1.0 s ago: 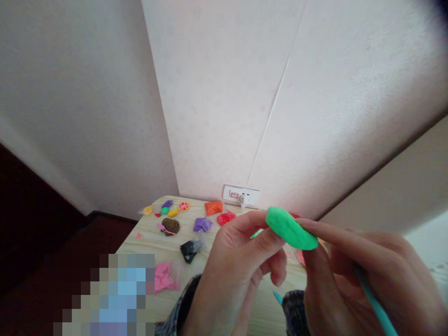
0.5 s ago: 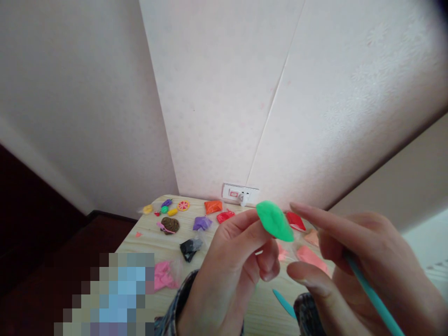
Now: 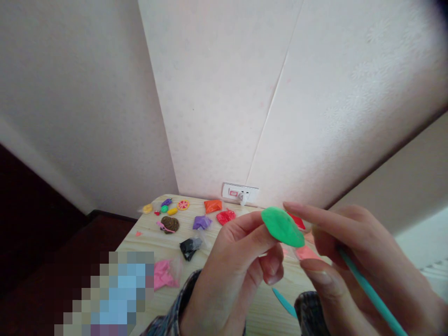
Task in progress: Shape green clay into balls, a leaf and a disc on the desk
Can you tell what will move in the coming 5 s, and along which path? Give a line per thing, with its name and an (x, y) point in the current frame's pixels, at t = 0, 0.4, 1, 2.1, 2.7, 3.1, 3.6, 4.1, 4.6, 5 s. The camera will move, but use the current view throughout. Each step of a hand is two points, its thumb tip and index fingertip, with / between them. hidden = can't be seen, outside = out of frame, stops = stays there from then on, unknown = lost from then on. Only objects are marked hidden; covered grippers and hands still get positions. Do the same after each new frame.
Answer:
flat green clay disc: (283, 227) (289, 231) (286, 229) (295, 234) (298, 241) (303, 241) (299, 238) (290, 224) (236, 306) (222, 311)
thin blue sculpting tool: (363, 283) (368, 281) (379, 290) (382, 292) (386, 303) (394, 305) (386, 301) (371, 280) (294, 238) (274, 269)
left hand: (277, 222)/(288, 230) (296, 220)/(296, 235) (272, 231)/(289, 248) (287, 233)/(298, 230) (280, 236)/(301, 229) (281, 225)/(296, 227) (273, 224)/(283, 225) (267, 222)/(271, 226) (232, 286)/(228, 302) (225, 298)/(220, 304)
right hand: (303, 253)/(281, 211) (327, 264)/(286, 214) (302, 245)/(296, 238) (296, 251)/(300, 221) (310, 247)/(302, 243) (315, 242)/(311, 250) (309, 237)/(315, 250) (298, 227)/(297, 236) (285, 250)/(282, 253) (272, 270)/(269, 270)

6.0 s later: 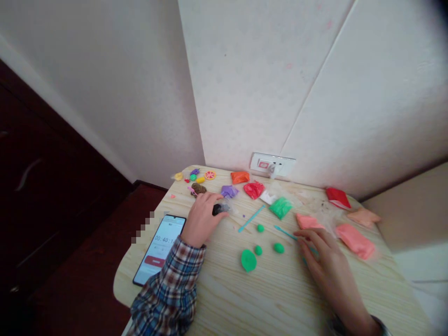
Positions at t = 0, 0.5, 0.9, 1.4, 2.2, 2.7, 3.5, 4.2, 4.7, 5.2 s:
bag of black clay: (221, 208) (229, 208) (243, 216) (248, 223) (252, 228) (255, 233) (251, 230) (258, 244) (265, 265) (261, 249)
small piece of black clay: hidden hidden hidden hidden hidden hidden (275, 219) (292, 234) (276, 240) (275, 229)
left hand: (225, 212)/(224, 199) (230, 212)/(233, 202) (239, 219)/(248, 205) (244, 224)/(254, 214) (249, 224)/(256, 228) (256, 234)/(257, 231) (276, 246)/(262, 230) (277, 262)/(267, 246) (279, 287)/(272, 261) (274, 254)/(272, 248)
right hand: (300, 242)/(294, 237) (307, 239)/(299, 235) (298, 236)/(290, 231) (263, 230)/(262, 222) (260, 231)/(257, 226) (262, 231)/(257, 235) (306, 222)/(292, 210) (269, 244)/(278, 242) (265, 255)/(271, 248) (257, 240)/(270, 236)

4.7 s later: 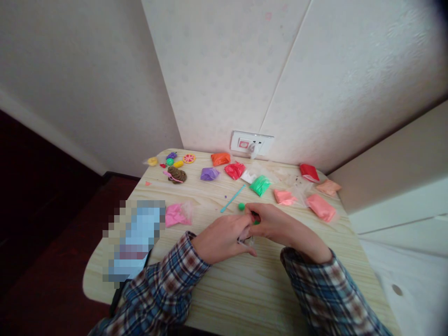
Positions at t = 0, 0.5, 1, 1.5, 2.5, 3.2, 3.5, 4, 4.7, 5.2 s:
bag of black clay: (246, 240) (241, 226) (235, 227) (234, 218) (218, 205) (231, 210) (231, 214) (235, 219) (234, 220) (202, 191)
small piece of black clay: (255, 217) (254, 206) (272, 206) (269, 205) hidden (263, 206) (263, 210) (262, 219) (262, 221) (255, 206)
green clay ball: (259, 222) (259, 222) (259, 222) (259, 222) (248, 304) (250, 252) (251, 231) (252, 198) stops
left hand: (258, 257)/(252, 236) (253, 229)/(252, 224) (249, 214)/(244, 212) (251, 219)/(243, 209) (229, 193)/(225, 193) (233, 196)/(238, 197) (237, 199)/(234, 198) (240, 204)/(235, 208) (244, 208)/(239, 213) (206, 184)/(206, 186)
right hand: (246, 231)/(251, 224) (237, 219)/(250, 213) (247, 210)/(249, 212) (247, 207)/(257, 214) (251, 303)/(252, 300) (247, 202)/(246, 205) (241, 210)/(248, 221) (243, 216)/(257, 231) (243, 217)/(259, 233) (257, 199)/(244, 196)

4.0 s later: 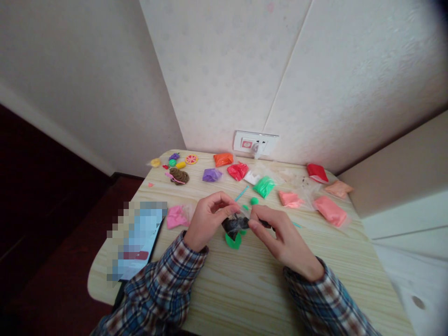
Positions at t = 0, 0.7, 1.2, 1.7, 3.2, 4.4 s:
bag of black clay: (236, 223) (235, 224) (204, 193) stops
small piece of black clay: (265, 223) (265, 226) (258, 209) (255, 207) (248, 210) (247, 212)
left hand: (241, 207)/(236, 211) (245, 212)/(241, 216) (207, 186)/(208, 187) (245, 207)/(244, 201) (251, 213)/(246, 206) (254, 221)/(250, 209)
right hand: (245, 220)/(260, 236) (245, 221)/(261, 238) (260, 202)/(246, 198) (258, 206)/(256, 206) (256, 212)/(247, 213) (253, 213)/(250, 213)

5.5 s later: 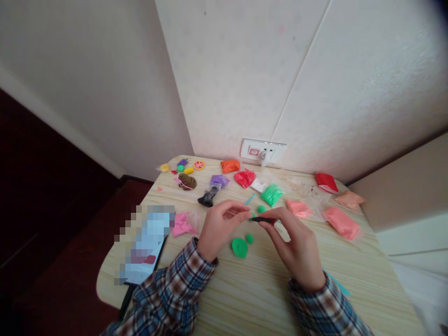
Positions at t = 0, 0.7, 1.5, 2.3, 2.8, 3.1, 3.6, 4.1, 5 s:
small piece of black clay: (263, 220) (264, 215) (263, 213) (235, 207) (235, 206) (234, 208) (233, 210) (232, 212) (240, 230)
bag of pale peach clay: (349, 200) (349, 200) (349, 200) (349, 200) (356, 198) (275, 206) (250, 217) (257, 208) (254, 212)
left hand: (248, 212)/(246, 210) (212, 198)/(209, 183) (212, 203)/(225, 184) (240, 208)/(244, 207) (239, 199)/(240, 208) (238, 200)/(244, 202) (251, 218)/(242, 224) (253, 216)/(247, 215) (258, 223)/(254, 236)
right hand: (261, 223)/(259, 219) (261, 218)/(258, 214) (262, 215)/(262, 210) (348, 205)/(343, 192) (373, 197)/(367, 198) (295, 201)/(291, 194) (272, 220)/(266, 219) (262, 218)/(266, 226) (261, 222)/(264, 232)

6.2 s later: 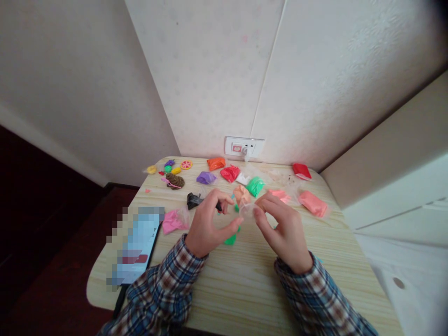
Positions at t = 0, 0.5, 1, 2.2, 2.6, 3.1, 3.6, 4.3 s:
thin blue sculpting tool: (275, 204) (275, 204) (275, 204) (248, 215) (244, 215) (246, 213) (252, 213) (248, 216)
small piece of black clay: (219, 206) (227, 214) (206, 207) (220, 212) (214, 213) (219, 216) (213, 215) (216, 218)
bag of pale peach clay: (244, 199) (239, 220) (225, 210) (232, 210) (231, 212) (235, 215) (236, 209) (236, 216)
left hand: (239, 217)/(234, 208) (242, 226)/(245, 208) (234, 214)/(221, 211) (236, 210)/(238, 209) (239, 212)/(228, 220) (247, 221)/(231, 226) (231, 209)/(226, 219) (243, 219)/(226, 228)
right hand: (254, 210)/(258, 224) (248, 220)/(257, 241) (262, 206)/(265, 204) (258, 213)/(259, 227) (249, 216)/(253, 231) (248, 214)/(245, 230) (261, 218)/(260, 227) (249, 217)/(245, 227)

